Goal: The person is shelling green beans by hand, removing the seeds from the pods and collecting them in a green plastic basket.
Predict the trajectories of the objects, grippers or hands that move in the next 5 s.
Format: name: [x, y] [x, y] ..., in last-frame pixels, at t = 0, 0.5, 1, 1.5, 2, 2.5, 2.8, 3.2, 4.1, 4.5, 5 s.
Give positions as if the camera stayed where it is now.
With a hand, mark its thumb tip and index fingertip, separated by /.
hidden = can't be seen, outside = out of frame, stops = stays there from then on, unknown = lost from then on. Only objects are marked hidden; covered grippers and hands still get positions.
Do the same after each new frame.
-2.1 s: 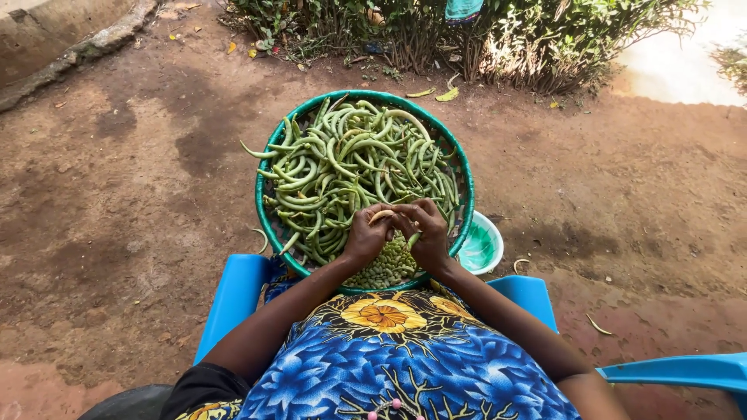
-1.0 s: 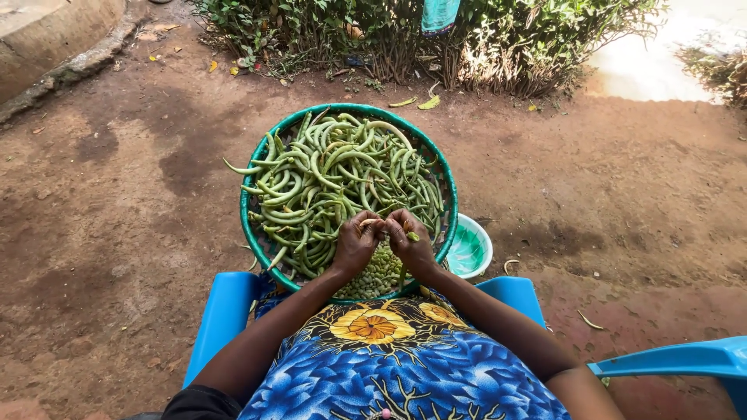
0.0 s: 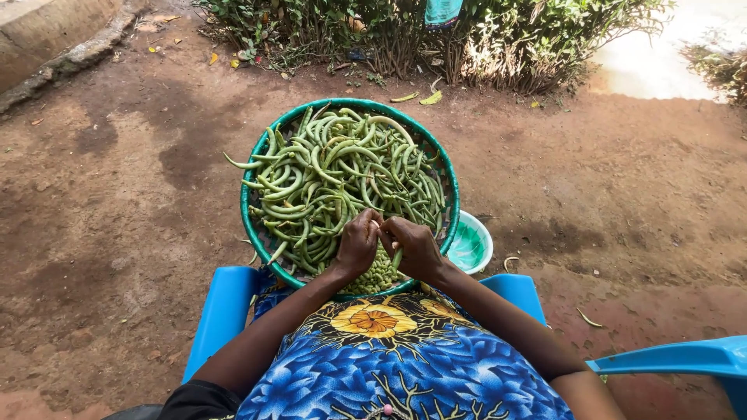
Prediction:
tan bean pod: [378, 226] [379, 230] [390, 225] [450, 176] [655, 147] [669, 177] [595, 263] hidden hidden hidden hidden
curved green bean pod: [397, 257] [397, 260] [410, 242] [487, 204] [636, 202] [646, 224] [592, 282] hidden hidden hidden hidden
left hand: [371, 222]/[382, 226] [374, 228]/[386, 232] [376, 226]/[396, 223] [363, 226]/[386, 221] [383, 240]/[396, 238] [385, 243]/[396, 239] [388, 266]/[387, 259] [387, 258]/[385, 261] [398, 243]/[399, 248] [396, 233]/[397, 234] [397, 231]/[399, 236]
right hand: [378, 229]/[382, 235] [382, 234]/[385, 241] [396, 218]/[402, 227] [474, 175]/[476, 179] [661, 162]/[655, 162] [672, 191]/[664, 188] [608, 260]/[600, 263] [598, 266]/[599, 265] [404, 226]/[410, 217] [414, 221]/[417, 215] [427, 226]/[428, 218]

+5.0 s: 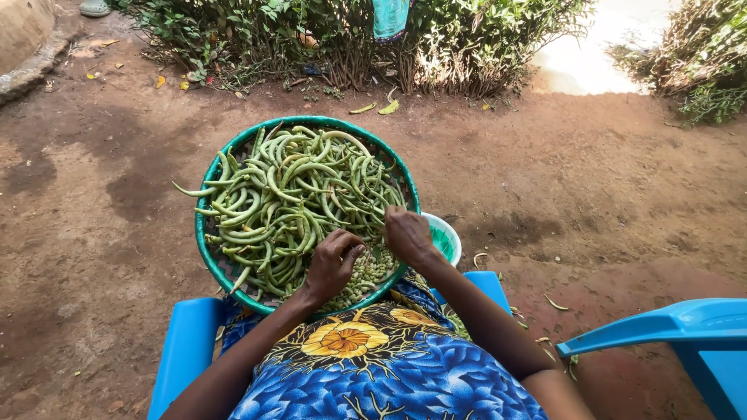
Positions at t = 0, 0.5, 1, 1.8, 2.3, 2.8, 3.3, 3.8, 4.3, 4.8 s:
long green bean pod: hidden [337, 224] [343, 232] [337, 222] [328, 243] [326, 229] [331, 227] [329, 234] [328, 240] [330, 245]
left hand: [362, 242]/[364, 246] [348, 229]/[348, 226] [346, 227]/[346, 230] [352, 229]/[354, 233] [366, 248]/[358, 245] [355, 239]/[356, 239] [356, 235]/[361, 254] [361, 241]/[359, 249] [350, 242]/[357, 243] [362, 242]/[356, 244]
right hand: [392, 234]/[392, 226] [351, 236]/[360, 237] [358, 242]/[353, 238] [366, 244]/[358, 248] [368, 242]/[361, 246] [357, 243]/[350, 232] [358, 240]/[356, 239] [363, 242]/[356, 247] [359, 240]/[352, 232] [362, 238]/[361, 243]

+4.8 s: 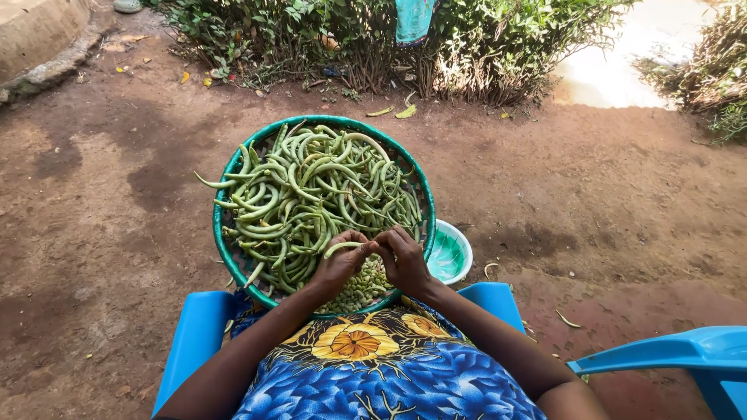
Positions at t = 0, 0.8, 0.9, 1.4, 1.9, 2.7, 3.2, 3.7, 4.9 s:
long green bean pod: [344, 245] [348, 235] [350, 234] [355, 233] [351, 232] [354, 231] [358, 234] [357, 242] [359, 244]
left hand: [376, 245]/[370, 246] [368, 244]/[364, 239] [370, 245]/[367, 240] [363, 233]/[370, 239] [362, 231]/[364, 237] [371, 233]/[365, 239] [372, 235]/[366, 245] [376, 242]/[373, 243] [379, 242]/[372, 244]

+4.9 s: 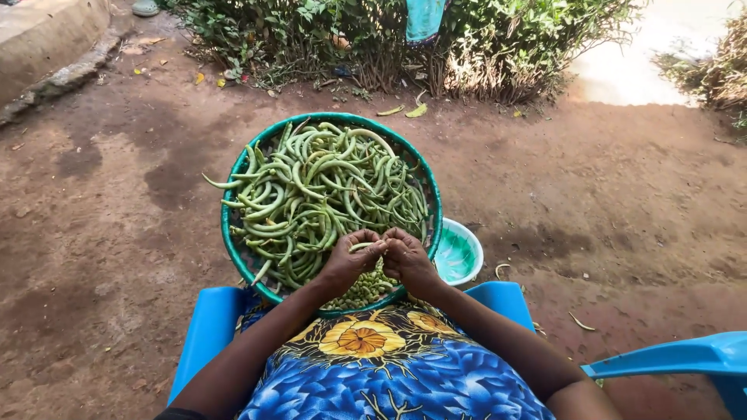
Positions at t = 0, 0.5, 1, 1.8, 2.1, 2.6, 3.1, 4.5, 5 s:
long green bean pod: [366, 245] [369, 236] [371, 241] [388, 245] [385, 243] [427, 224] hidden hidden hidden
left hand: [386, 243]/[380, 245] [377, 239]/[374, 238] [385, 244]/[381, 250] [383, 241]/[379, 248] [384, 243]/[384, 252] [370, 236]/[379, 238] [365, 234]/[376, 238] [362, 227]/[368, 232] [365, 229]/[370, 236]
right hand: [385, 241]/[381, 244] [384, 239]/[376, 233] [386, 240]/[381, 245] [386, 240]/[385, 245] [388, 240]/[384, 244] [416, 215]/[424, 220] [391, 224]/[389, 221] [380, 246]/[375, 245] [385, 244]/[378, 244]

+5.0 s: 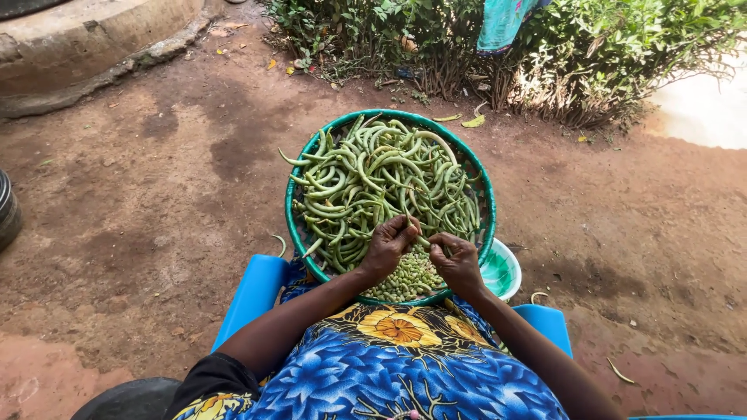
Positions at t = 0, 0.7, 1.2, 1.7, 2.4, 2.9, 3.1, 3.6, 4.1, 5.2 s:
left hand: [416, 226]/[420, 233] [428, 241]/[424, 239] [423, 238]/[422, 234] [425, 234]/[421, 237] [425, 240]/[424, 244] [420, 241]/[423, 238] [422, 247]/[421, 239] [427, 235]/[420, 242] [432, 244]/[423, 244] [422, 237]/[424, 241]

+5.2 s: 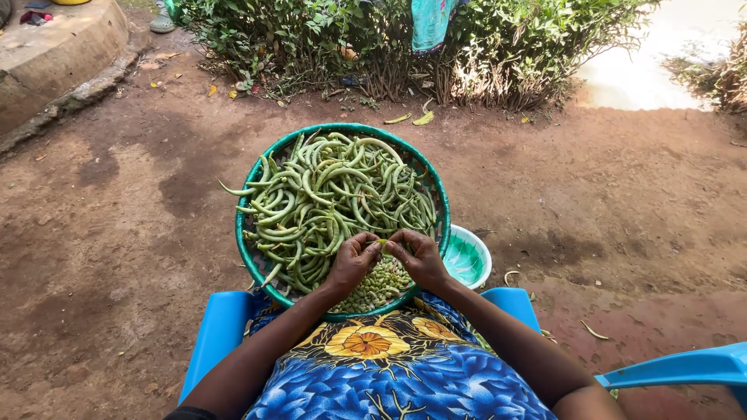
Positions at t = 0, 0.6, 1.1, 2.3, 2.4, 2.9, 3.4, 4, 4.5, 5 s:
green bean pod: hidden hidden hidden [380, 241] [385, 230] [383, 235] [377, 232] [377, 222] [380, 227] [379, 228]
left hand: [380, 243]/[383, 247] [371, 239]/[374, 236] [383, 253]/[390, 246] [379, 242]/[382, 233] [377, 242]/[380, 233] [382, 247]/[381, 224] [379, 239]/[380, 244] [373, 232]/[378, 242] [381, 241]/[383, 248] [379, 239]/[383, 247]
right hand: [387, 241]/[384, 247] [393, 247]/[388, 237] [385, 264]/[389, 258] [398, 243]/[393, 248] [405, 233]/[398, 236] [392, 237]/[392, 236] [379, 253]/[387, 259] [378, 252]/[376, 255] [382, 246]/[381, 250] [383, 245]/[384, 252]

